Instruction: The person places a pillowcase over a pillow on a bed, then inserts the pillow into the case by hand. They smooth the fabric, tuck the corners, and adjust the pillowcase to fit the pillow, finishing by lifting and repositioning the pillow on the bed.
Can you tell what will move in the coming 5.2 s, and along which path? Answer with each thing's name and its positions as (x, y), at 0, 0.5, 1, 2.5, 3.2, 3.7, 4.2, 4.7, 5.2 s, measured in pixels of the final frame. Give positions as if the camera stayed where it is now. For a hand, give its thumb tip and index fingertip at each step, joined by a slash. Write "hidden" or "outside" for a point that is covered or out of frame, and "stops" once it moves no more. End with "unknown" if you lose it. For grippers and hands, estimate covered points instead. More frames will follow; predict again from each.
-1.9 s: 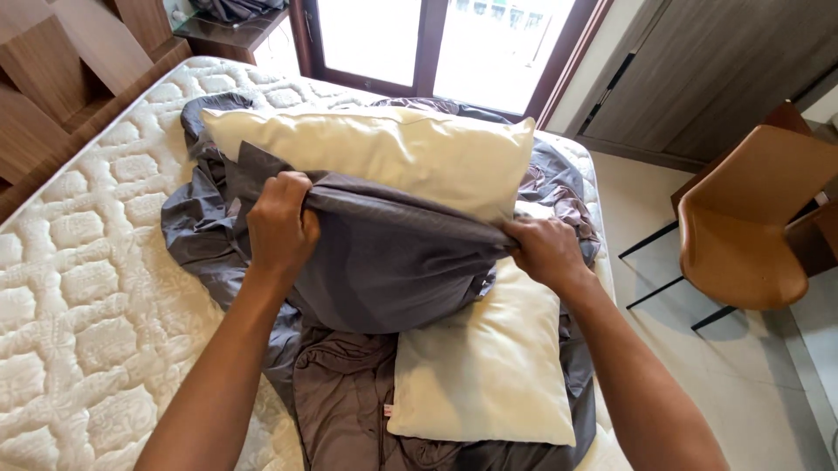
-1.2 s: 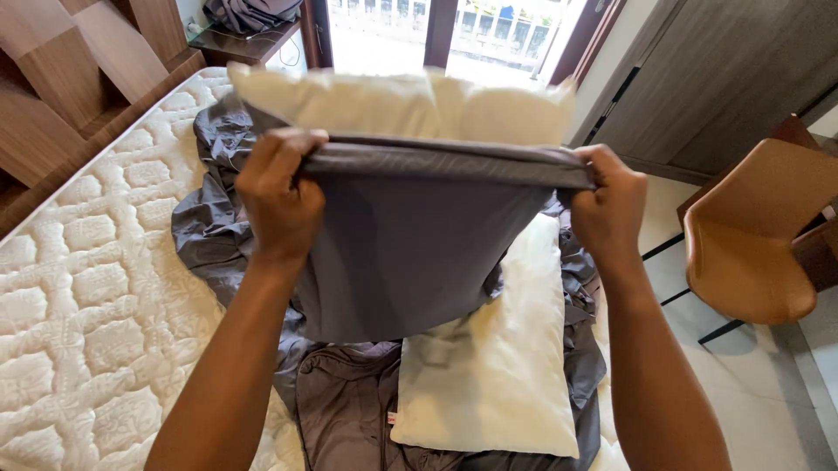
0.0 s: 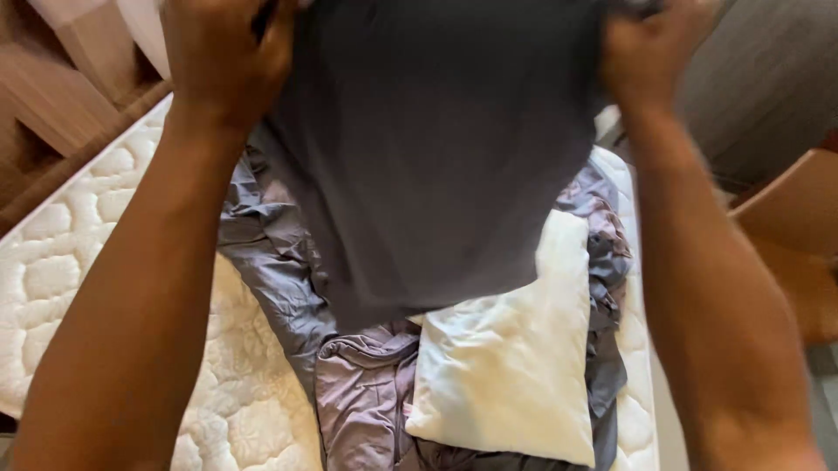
dark gray pillowcase: (426, 150) (435, 251) (440, 255) (433, 296) (435, 301) (434, 294) (441, 296) (449, 264) (441, 268)
cream pillow: (419, 278) (419, 326) (441, 339) (430, 425) (433, 419) (443, 412) (445, 415) (439, 344) (435, 347)
left hand: (282, 25)/(293, 24) (339, 342)/(351, 338) (381, 393)/(391, 370) (384, 419)/(380, 406) (365, 418)/(351, 404) (355, 382)/(339, 385) (347, 371)/(327, 374) (349, 285)/(335, 291) (344, 304)/(335, 305)
right hand: (625, 7)/(631, 16) (528, 392)/(514, 378) (554, 372)/(540, 352) (501, 404)/(510, 376) (488, 407)/(506, 367) (524, 399)/(536, 374) (574, 400)/(569, 397) (531, 369)/(540, 325) (538, 370)/(525, 371)

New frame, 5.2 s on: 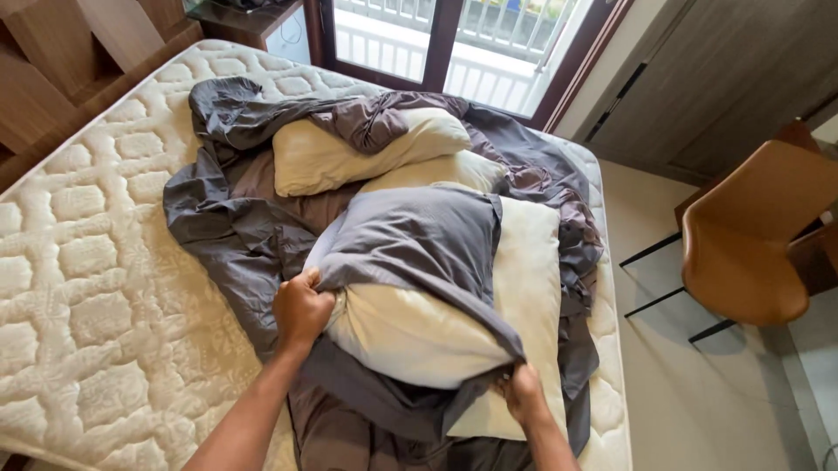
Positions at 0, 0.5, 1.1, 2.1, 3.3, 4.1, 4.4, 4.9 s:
dark gray pillowcase: (419, 255) (472, 101) (457, 265) (459, 269) (450, 231) (460, 324) (450, 319) (442, 310)
cream pillow: (412, 334) (472, 180) (445, 377) (441, 395) (385, 199) hidden hidden hidden
left hand: (320, 291)/(310, 292) (345, 175)/(332, 179) (357, 358)/(349, 350) (400, 394)/(398, 376) (388, 240)/(384, 236) (335, 321)/(328, 328) (338, 340)/(314, 345) (293, 314)/(274, 312)
right hand: (513, 355)/(500, 356) (604, 221)/(604, 193) (546, 394)/(550, 386) (519, 392)/(514, 386) (451, 321)/(438, 316) (475, 417)/(480, 402) (586, 346)/(600, 339) (581, 349)/(590, 354)

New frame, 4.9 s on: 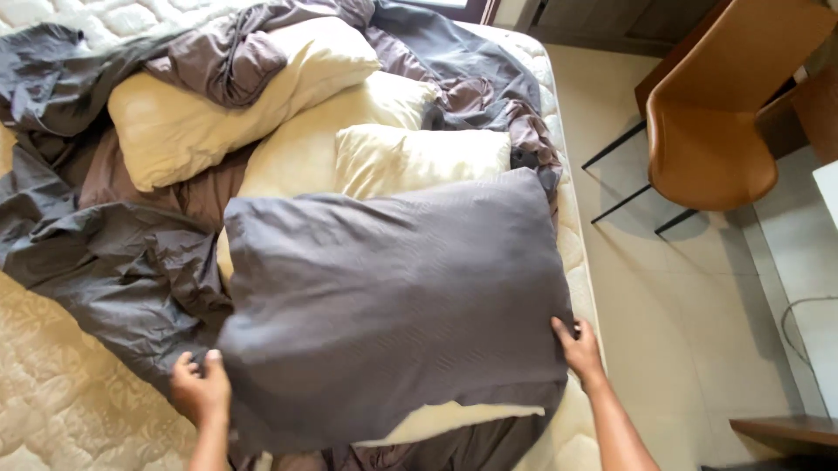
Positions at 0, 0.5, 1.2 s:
dark gray pillowcase: (393, 307) (396, 322) (451, 309)
left hand: (213, 352)/(189, 355) (177, 371)/(170, 376) (285, 287)/(275, 284)
right hand: (556, 321)/(567, 318) (555, 323)/(559, 327) (636, 395)/(632, 384)

